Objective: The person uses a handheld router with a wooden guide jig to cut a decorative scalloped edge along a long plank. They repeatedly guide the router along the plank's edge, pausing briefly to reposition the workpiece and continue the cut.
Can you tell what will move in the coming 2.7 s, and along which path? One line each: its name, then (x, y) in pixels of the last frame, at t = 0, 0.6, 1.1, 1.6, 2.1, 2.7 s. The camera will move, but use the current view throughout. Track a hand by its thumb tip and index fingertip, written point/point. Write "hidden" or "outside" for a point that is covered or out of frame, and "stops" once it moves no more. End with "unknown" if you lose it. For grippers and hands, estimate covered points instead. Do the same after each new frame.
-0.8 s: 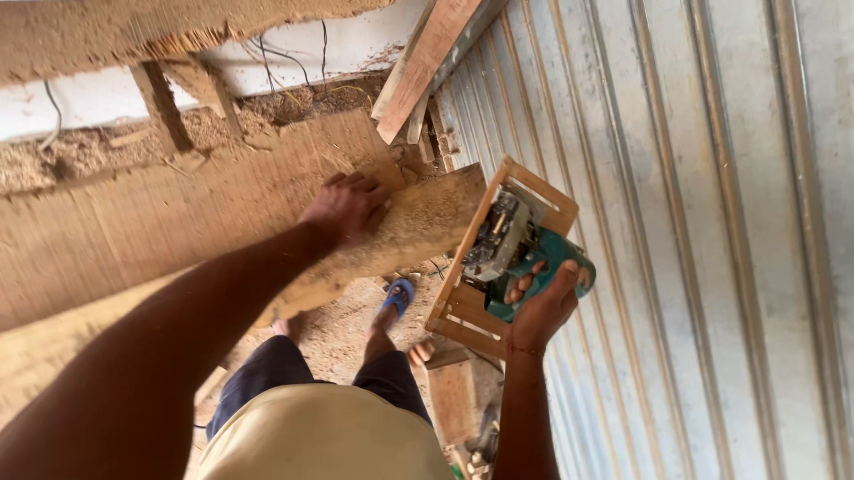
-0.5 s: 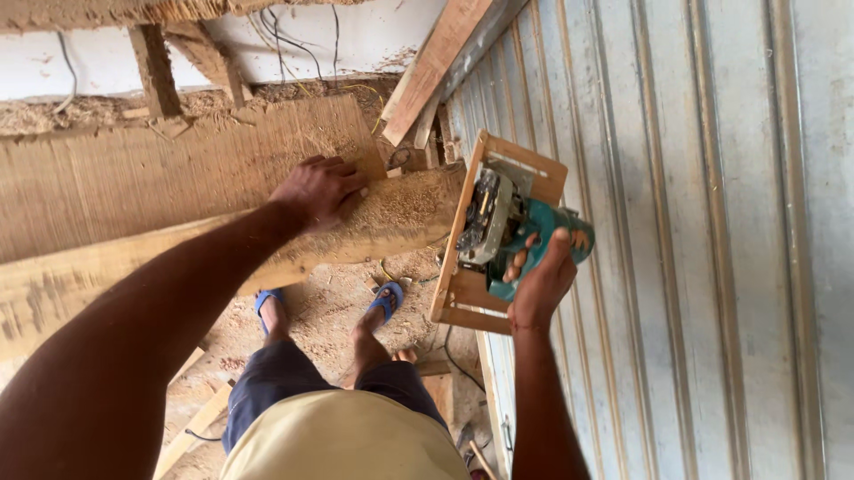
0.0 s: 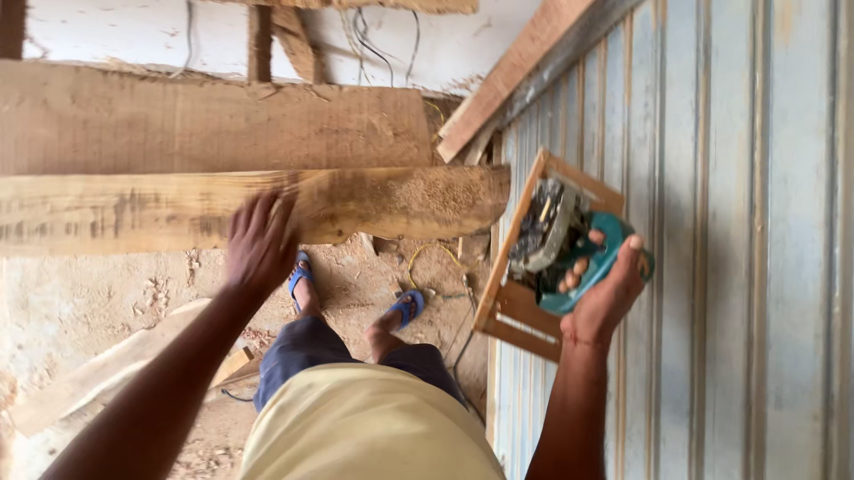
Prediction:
teal power cutter with wooden guide jig: (560, 251) (526, 119) (341, 36) stops
long yellowish plank with dark marks: (213, 211) (213, 211) (213, 211) (213, 211) (231, 207) (222, 187)
left hand: (300, 222)/(293, 186) (234, 383)/(231, 385) (196, 374)/(202, 382) (165, 312)/(185, 317) (195, 219)/(219, 230) (115, 191)/(129, 215)
right hand: (638, 241)/(592, 238) (541, 69)/(538, 89) outside/(347, 14) (406, 53)/(431, 42) (508, 174)/(519, 174) (433, 183)/(452, 180)

